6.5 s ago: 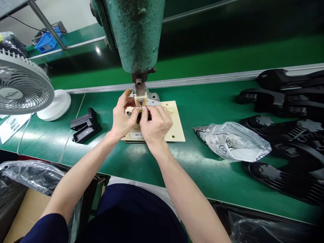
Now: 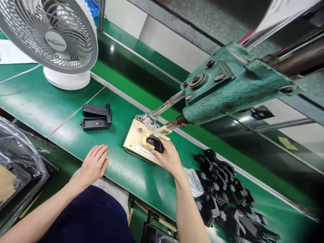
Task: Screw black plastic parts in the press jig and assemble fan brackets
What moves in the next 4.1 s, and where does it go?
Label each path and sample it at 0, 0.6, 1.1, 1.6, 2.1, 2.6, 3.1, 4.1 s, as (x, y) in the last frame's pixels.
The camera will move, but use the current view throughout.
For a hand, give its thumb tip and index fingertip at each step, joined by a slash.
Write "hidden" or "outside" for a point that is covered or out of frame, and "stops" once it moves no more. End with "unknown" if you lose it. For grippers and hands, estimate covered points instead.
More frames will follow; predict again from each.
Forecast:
black plastic clamp bracket with knob: (155, 143) (136, 166) (140, 169) (139, 169) (117, 194) (98, 210) (110, 168) (120, 149)
left hand: (107, 157)/(109, 152) (122, 172)/(120, 151) (118, 180)/(121, 153) (118, 185)/(125, 156) (112, 195)/(113, 164) (86, 234)/(73, 193) (104, 180)/(101, 150) (115, 139)/(114, 132)
right hand: (153, 146)/(157, 136) (131, 172)/(147, 160) (133, 172)/(154, 164) (134, 173)/(151, 166) (117, 197)/(122, 186) (107, 232)/(109, 186) (114, 176)/(118, 157) (119, 154)/(122, 143)

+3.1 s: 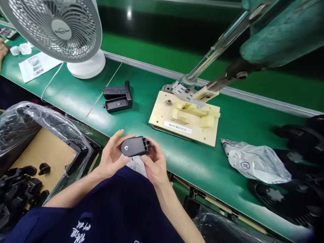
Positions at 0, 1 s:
black plastic clamp bracket with knob: (135, 146) (145, 128)
left hand: (128, 156)/(123, 130) (137, 119)/(137, 112)
right hand: (140, 154)/(144, 137) (145, 134)/(149, 123)

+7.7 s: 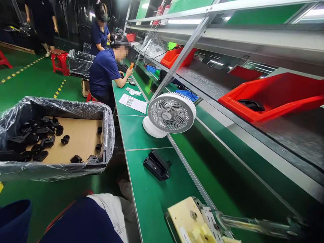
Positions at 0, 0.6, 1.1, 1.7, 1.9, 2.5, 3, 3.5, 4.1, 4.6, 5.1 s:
black L-shaped plastic housing: (156, 169) (156, 169) (156, 169) (151, 175) (150, 177) (153, 194) (159, 215) (152, 205) (152, 217) (149, 209) (147, 223)

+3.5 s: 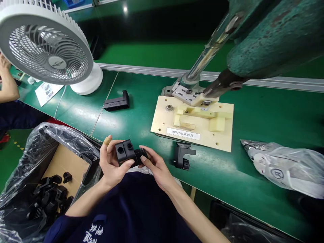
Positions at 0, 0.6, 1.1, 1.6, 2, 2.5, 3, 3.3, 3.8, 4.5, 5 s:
black plastic clamp bracket with knob: (183, 155) (183, 155) (183, 155) (183, 155) (183, 156) (186, 161) (180, 162) (172, 170) (164, 164) (132, 167) (131, 171)
black L-shaped plastic housing: (129, 153) (140, 155) (134, 154) (136, 169) (135, 167) (134, 166) (137, 182) (127, 166) (123, 163) (122, 180) (117, 175)
left hand: (133, 158)/(110, 134) (130, 142)/(139, 143) (121, 143)/(133, 140) (130, 153)/(144, 167) unknown
right hand: (140, 155)/(137, 146) (137, 162)/(141, 164) (137, 159)/(138, 158) (157, 164)/(153, 154) (178, 156)/(182, 147) (184, 163)/(199, 152) (191, 169)/(179, 162) (175, 176)/(164, 175) (155, 170)/(152, 173) (138, 169)/(141, 174) (134, 182)/(137, 179)

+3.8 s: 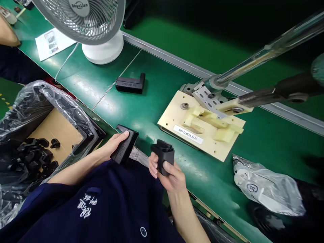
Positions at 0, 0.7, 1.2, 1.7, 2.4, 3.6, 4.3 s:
black plastic clamp bracket with knob: (164, 156) (127, 150) (126, 153) (132, 137) (151, 134) (145, 128) (151, 129)
black L-shaped plastic housing: (125, 144) (118, 159) (116, 154) (116, 146) (154, 156) (152, 155) (156, 155)
left hand: (130, 129)/(132, 144) (124, 139)/(124, 154) (127, 140)/(122, 147) (115, 130)/(122, 137) (126, 144)/(128, 132) (147, 135)/(142, 124) (152, 137)/(149, 125)
right hand: (161, 160)/(153, 161) (137, 153)/(137, 158) (129, 163)/(133, 161) (131, 148)/(137, 132) (154, 164)/(154, 153) (164, 170)/(165, 147) (172, 164)/(170, 148)

